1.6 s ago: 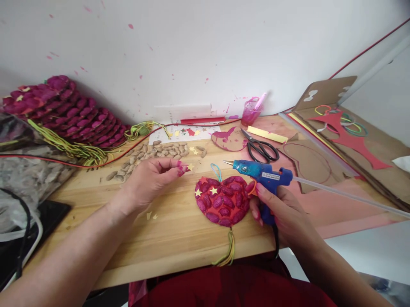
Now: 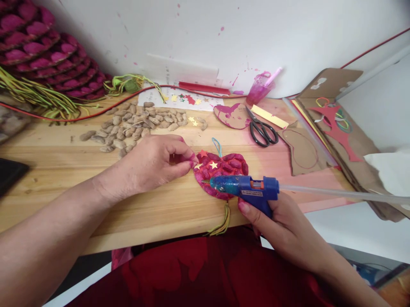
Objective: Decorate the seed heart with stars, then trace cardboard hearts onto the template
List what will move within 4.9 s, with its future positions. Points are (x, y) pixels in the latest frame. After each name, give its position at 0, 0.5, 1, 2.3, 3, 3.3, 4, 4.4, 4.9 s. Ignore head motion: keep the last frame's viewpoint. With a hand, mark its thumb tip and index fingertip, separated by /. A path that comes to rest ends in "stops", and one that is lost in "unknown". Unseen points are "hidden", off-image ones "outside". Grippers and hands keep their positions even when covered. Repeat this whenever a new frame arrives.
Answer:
blue hot glue gun: (252, 189) (252, 190) (253, 190) (285, 160) (283, 164) stops
small gold star: (197, 164) (198, 165) (198, 166) (194, 173) (203, 181) stops
left hand: (190, 163)/(191, 168) (191, 164)/(192, 169) (190, 165)/(191, 170) (188, 173)/(186, 177) (190, 189)/(200, 190) (189, 193)/(199, 187) (195, 185)/(201, 187) (197, 182)/(199, 186) (198, 184)/(197, 187)
right hand: (239, 204)/(241, 216) (240, 204)/(245, 219) (240, 203)/(241, 215) (274, 165)/(261, 176) (272, 171)/(259, 186) stops

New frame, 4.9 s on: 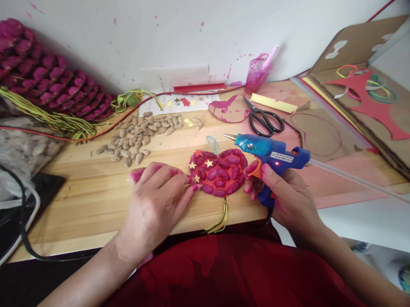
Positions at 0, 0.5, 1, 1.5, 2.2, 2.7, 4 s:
left hand: (191, 183)/(190, 186) (178, 184)/(194, 181) (185, 184)/(195, 183) (185, 186)/(189, 188) (186, 176)/(191, 178) (187, 176)/(190, 180) (177, 194)/(198, 185)

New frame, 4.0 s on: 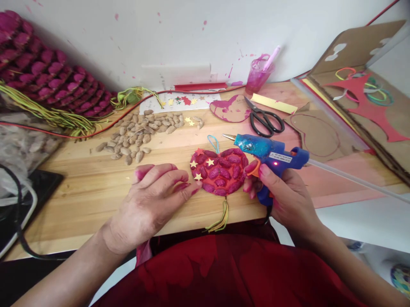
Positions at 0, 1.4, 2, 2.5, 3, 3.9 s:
blue hot glue gun: (273, 154) (273, 156) (273, 157) (274, 156) (274, 155) (255, 143)
left hand: (178, 193)/(199, 184) (180, 186)/(200, 179) (175, 126)/(176, 130) (192, 121)/(186, 130) unknown
right hand: (258, 165)/(252, 181) (258, 166)/(250, 182) (258, 166)/(248, 182) (258, 168)/(249, 185) (260, 165)/(251, 184) (225, 176)/(221, 165)

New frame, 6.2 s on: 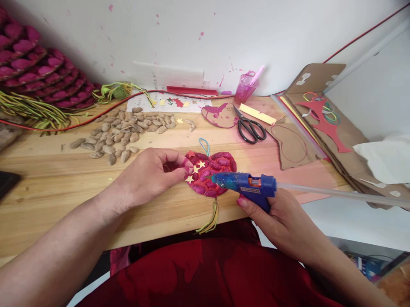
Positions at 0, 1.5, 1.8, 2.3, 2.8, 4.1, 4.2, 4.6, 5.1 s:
blue hot glue gun: (249, 186) (258, 148) (259, 148) (257, 154) (250, 156) (256, 149) stops
small gold star: (195, 169) (204, 178) (205, 177) (223, 181) (221, 186) (204, 177) stops
left hand: (194, 171)/(193, 174) (198, 180)/(198, 181) (200, 180)/(199, 179) (221, 185)/(218, 187) (217, 187)/(213, 188) (198, 179)/(197, 182) (198, 179)/(197, 183) (197, 178)/(196, 179) (190, 189)/(205, 177)
right hand: (240, 198)/(240, 204) (249, 152)/(241, 166) (249, 154)/(243, 171) (234, 175)/(234, 182) (225, 181)/(227, 182) (236, 161)/(239, 175) stops

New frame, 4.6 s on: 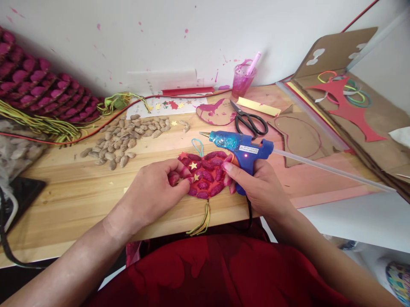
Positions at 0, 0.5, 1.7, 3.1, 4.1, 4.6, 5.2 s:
blue hot glue gun: (243, 148) (243, 148) (241, 148) (244, 147) (245, 147) (259, 143) (259, 142)
left hand: (186, 180)/(187, 181) (179, 192)/(193, 179) (174, 187)/(191, 176) (110, 174)/(119, 168) (112, 194)/(112, 198) (154, 215)/(164, 208) (185, 219)/(188, 226)
right hand: (222, 162)/(228, 177) (222, 162)/(229, 176) (221, 163)/(228, 178) (222, 162)/(228, 170) (222, 162)/(228, 166) (233, 155)/(237, 156) (233, 152)/(236, 148)

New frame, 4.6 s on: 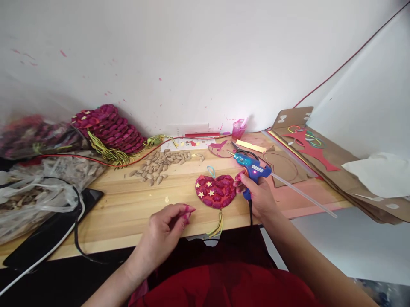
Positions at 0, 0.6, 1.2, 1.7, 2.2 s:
blue hot glue gun: (252, 167) (252, 167) (249, 169) (240, 177) (239, 178)
magenta seed heart with tassel: (216, 191) (216, 191) (210, 208) (209, 207) (205, 218)
small gold star: (201, 194) (201, 194) (190, 204) (188, 201) (184, 217)
small gold star: (211, 193) (211, 193) (200, 208) (198, 206) (195, 220)
left hand: (188, 214)/(192, 211) (206, 221)/(208, 227) (197, 251)/(193, 258) (188, 235)/(188, 236) (195, 243)/(198, 249)
right hand: (238, 174)/(240, 176) (238, 172)/(239, 171) (234, 179)/(237, 178) (228, 188)/(226, 187) (228, 191)/(227, 190)

